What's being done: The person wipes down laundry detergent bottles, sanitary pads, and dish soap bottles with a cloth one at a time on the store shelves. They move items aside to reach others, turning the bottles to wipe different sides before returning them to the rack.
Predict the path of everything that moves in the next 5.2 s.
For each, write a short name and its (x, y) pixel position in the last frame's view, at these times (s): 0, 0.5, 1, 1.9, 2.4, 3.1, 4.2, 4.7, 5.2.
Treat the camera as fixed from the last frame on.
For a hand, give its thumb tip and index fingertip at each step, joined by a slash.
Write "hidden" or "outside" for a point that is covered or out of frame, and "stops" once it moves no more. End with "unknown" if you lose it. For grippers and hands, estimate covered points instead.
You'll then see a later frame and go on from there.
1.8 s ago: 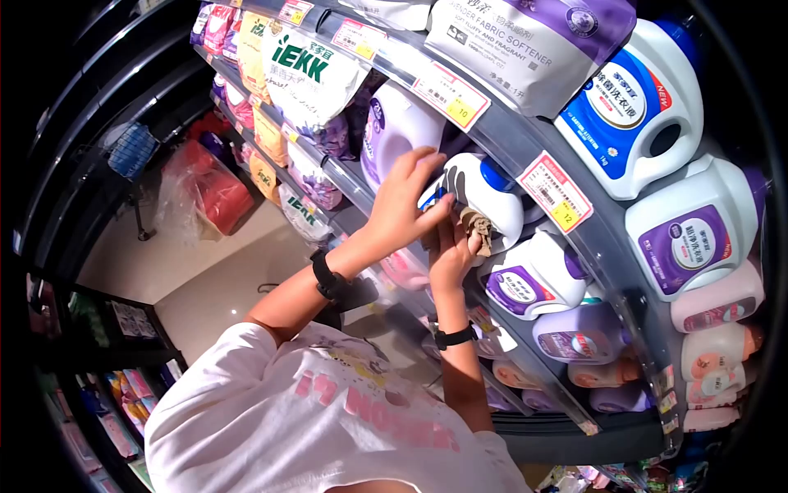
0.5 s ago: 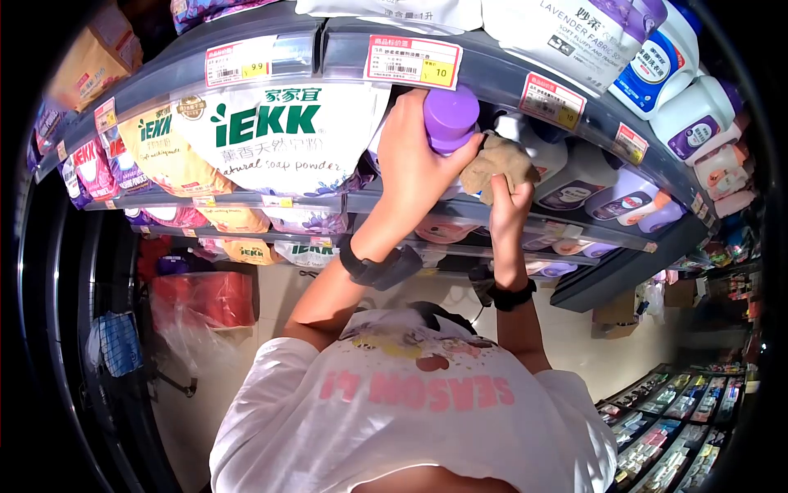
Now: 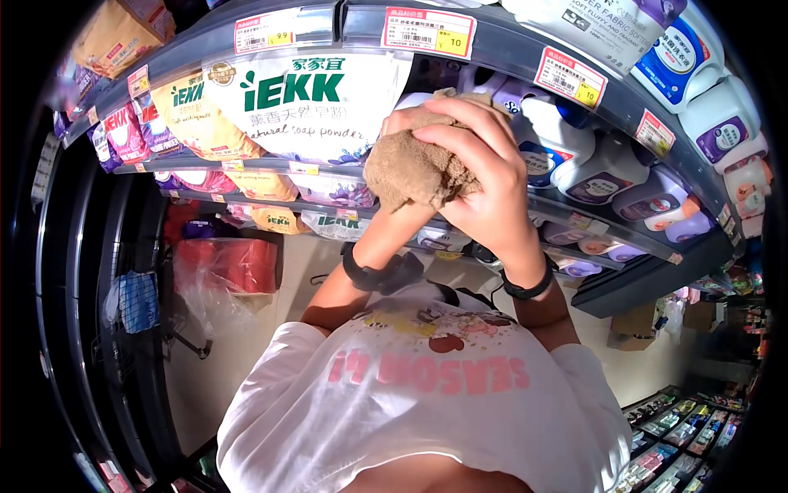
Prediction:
brown cleaning cloth: (419, 166) (463, 136) (413, 115) (488, 163) (506, 180) (501, 119) (463, 164) (580, 229) (645, 279)
pale lavender softener bottle with purple cap: (425, 123) (429, 175) (430, 180) (443, 167) (449, 161) (451, 126) (474, 114) (459, 117) (459, 117)
left hand: (479, 168)/(459, 117) (447, 220)/(409, 181) (442, 233)/(405, 199) (449, 219)/(413, 175) (454, 200)/(414, 147) (494, 72)/(489, 52) (482, 70)/(469, 49) (568, 181)/(562, 153) (684, 188)/(676, 172)
right hand: (426, 172)/(426, 131) (466, 145)/(460, 140) (416, 124)/(417, 124) (487, 178)/(490, 181) (496, 197)/(498, 184) (494, 134)/(486, 114) (450, 186)/(450, 180) (576, 239)/(575, 226) (641, 285)/(647, 274)

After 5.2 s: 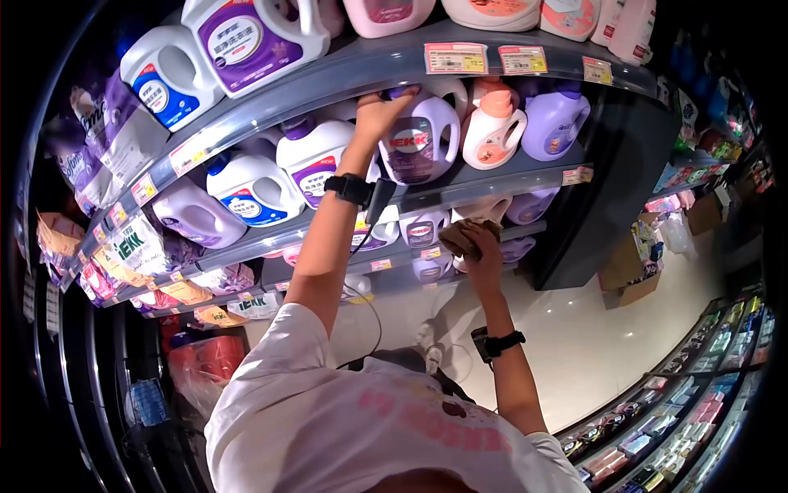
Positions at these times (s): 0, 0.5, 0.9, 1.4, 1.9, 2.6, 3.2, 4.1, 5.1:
brown cleaning cloth: (468, 235) (481, 147) (437, 136) (432, 152) (394, 150) (458, 166) (475, 166) (477, 167) (439, 175)
light purple IEKK detergent bottle with clear cap: (419, 139) (424, 158) (441, 190) (435, 193) (430, 196) (424, 193) (428, 192) (424, 188) (402, 147)
left hand: (416, 94)/(405, 87) (450, 147)/(423, 122) (468, 170)/(448, 140) (462, 226)/(448, 197) (455, 241)/(449, 218) (450, 234)/(438, 210) (454, 227)/(448, 202) (442, 215)/(425, 187) (403, 125)/(382, 118)
right hand: (467, 245)/(463, 228) (469, 164)/(474, 134) (448, 146)/(441, 128) (436, 158)/(437, 154) (401, 155)/(409, 152) (444, 165)/(456, 162) (472, 173)/(459, 167) (475, 167)/(457, 160) (435, 162)/(439, 151)

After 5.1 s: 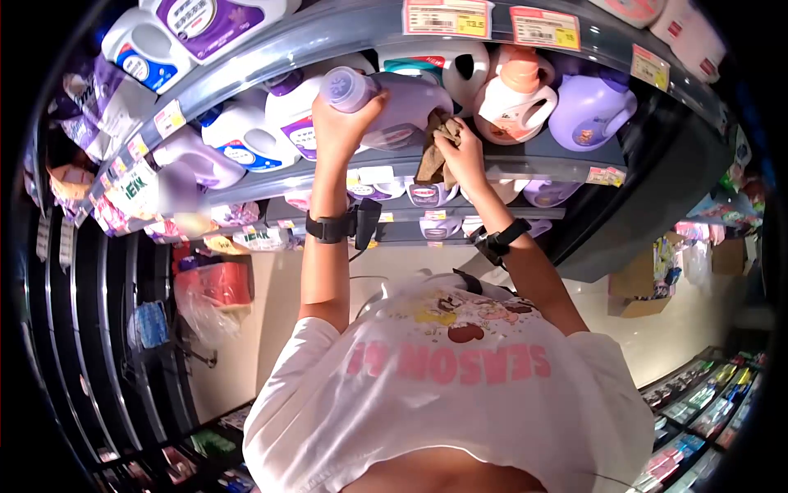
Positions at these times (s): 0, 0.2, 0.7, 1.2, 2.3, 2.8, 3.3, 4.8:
brown cleaning cloth: (437, 145) (439, 138) (450, 147) (424, 130) (504, 151) (552, 172) (578, 112) (548, 151)
light purple IEKK detergent bottle with clear cap: (394, 111) (396, 111) (412, 109) (416, 99) stops
pale pink detergent bottle with orange cap: (513, 99) (513, 99) (513, 99) (513, 99) (513, 99) (522, 105) (522, 116) (522, 160)
left hand: (386, 90)/(364, 81) (386, 95)/(366, 78) (415, 80)/(391, 66) (414, 58)/(400, 57) (410, 52)/(396, 41) (543, 77)/(507, 46) (549, 126)/(526, 91) (540, 183)/(541, 150)
right hand: (434, 130)/(443, 117) (435, 119)/(447, 121) (443, 128)/(454, 126) (418, 135)/(410, 120) (504, 150)/(512, 135) (553, 164)/(557, 148) (577, 108)/(580, 88) (545, 150)/(533, 136)

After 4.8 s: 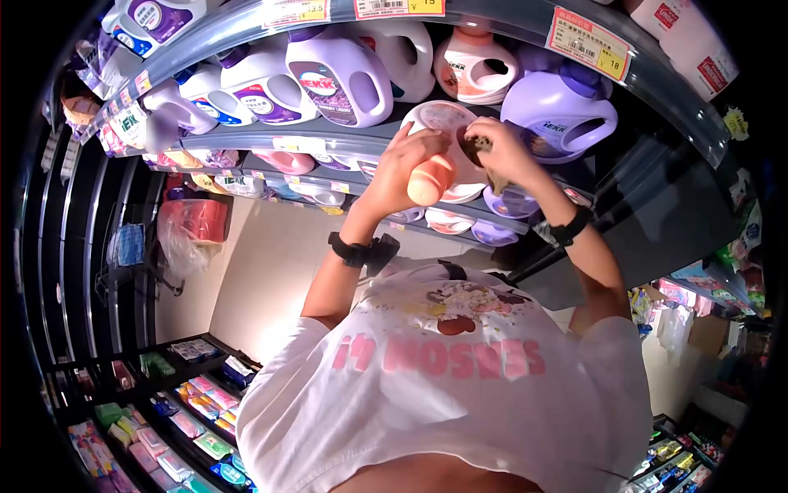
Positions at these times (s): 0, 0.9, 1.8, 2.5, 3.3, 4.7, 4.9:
brown cleaning cloth: (480, 150) (441, 101) (461, 122) (423, 122) (478, 147) (615, 161) (591, 122)
pale pink detergent bottle with orange cap: (443, 154) (435, 145) (439, 91) (443, 87) (434, 100) (453, 95) (453, 95)
left hand: (444, 181)/(446, 144) (431, 184)/(429, 159) (461, 89)/(436, 52) (457, 82)/(447, 59) (443, 80)/(425, 53) (601, 135)/(589, 84) (590, 142)/(595, 118)
right hand: (477, 148)/(463, 131) (444, 96)/(440, 84) (455, 127)/(475, 105) (423, 128)/(408, 107) (470, 146)/(470, 138) (614, 167)/(632, 153) (586, 140)/(606, 108)

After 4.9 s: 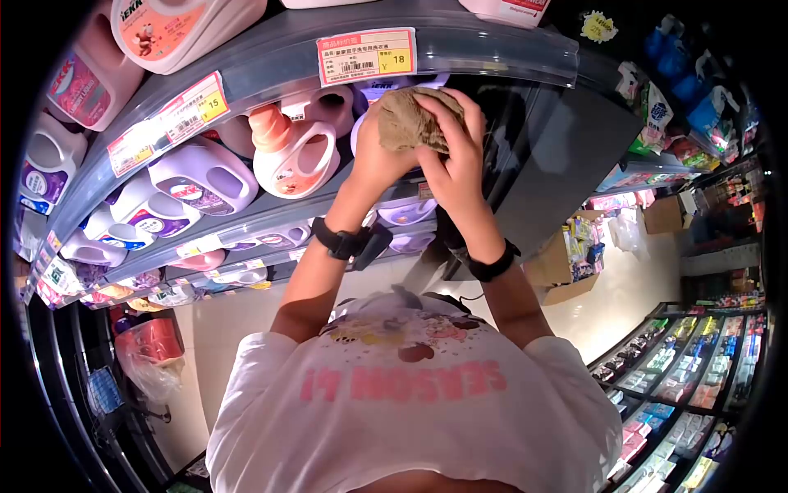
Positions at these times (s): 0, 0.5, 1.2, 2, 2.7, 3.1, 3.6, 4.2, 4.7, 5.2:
brown cleaning cloth: (414, 120) (402, 111) (412, 134) (384, 179) (449, 158) (444, 133) (414, 168) (434, 128) (443, 118) (457, 136)
round violet detergent bottle with dark purple cap: (388, 129) (397, 157) (412, 179) (412, 190) (404, 179) (404, 157) (394, 119) (407, 124) stops
left hand: (431, 133)/(425, 109) (432, 169)/(408, 124) (417, 207)/(406, 178) (406, 215)/(400, 202) (415, 222)/(386, 201) (415, 189)/(377, 145) (401, 108)/(367, 90) (425, 87)/(400, 61) (430, 87)/(400, 56) (423, 84)/(389, 52)
right hand: (417, 139)/(422, 99) (413, 110)/(411, 99) (420, 144)/(407, 118) (378, 174)/(358, 163) (454, 155)/(445, 141) (449, 131)/(439, 126) (420, 156)/(428, 138) (435, 117)/(436, 110) (454, 102)/(445, 96) (470, 123)/(462, 114)

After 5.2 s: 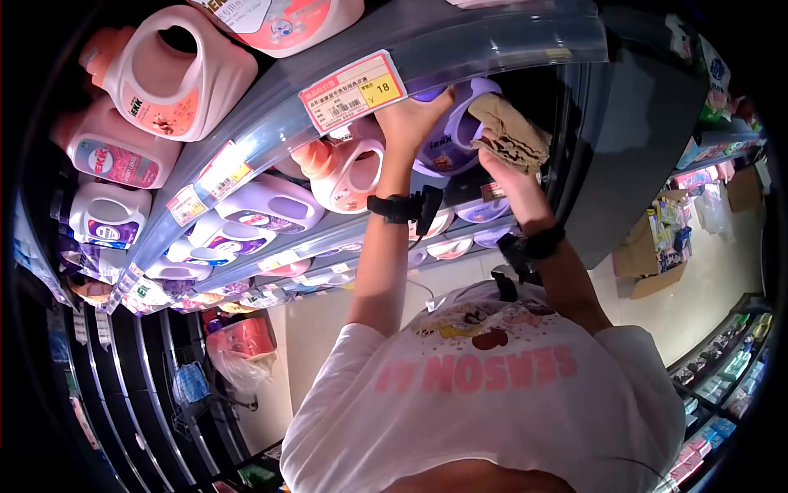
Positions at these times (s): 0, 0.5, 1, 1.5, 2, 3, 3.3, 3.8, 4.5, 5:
brown cleaning cloth: (508, 132) (442, 176) (444, 172) (483, 166) (479, 166) (484, 169) (483, 169) (472, 169) (542, 265) (634, 385)
left hand: (453, 86)/(409, 60) (453, 90)/(423, 71) (456, 96)/(429, 82) (438, 126)/(402, 99) outside outside outside (472, 198)/(457, 185) (538, 270)/(544, 238) (627, 389)/(640, 363)
right hand: (520, 116)/(507, 108) (454, 186)/(433, 176) (456, 184)/(439, 179) (488, 159)/(484, 133) (483, 165)/(483, 133) (492, 171)/(491, 144) (491, 168)/(490, 144) (476, 194)/(484, 156) (552, 288)/(579, 257) (642, 397)/(661, 378)

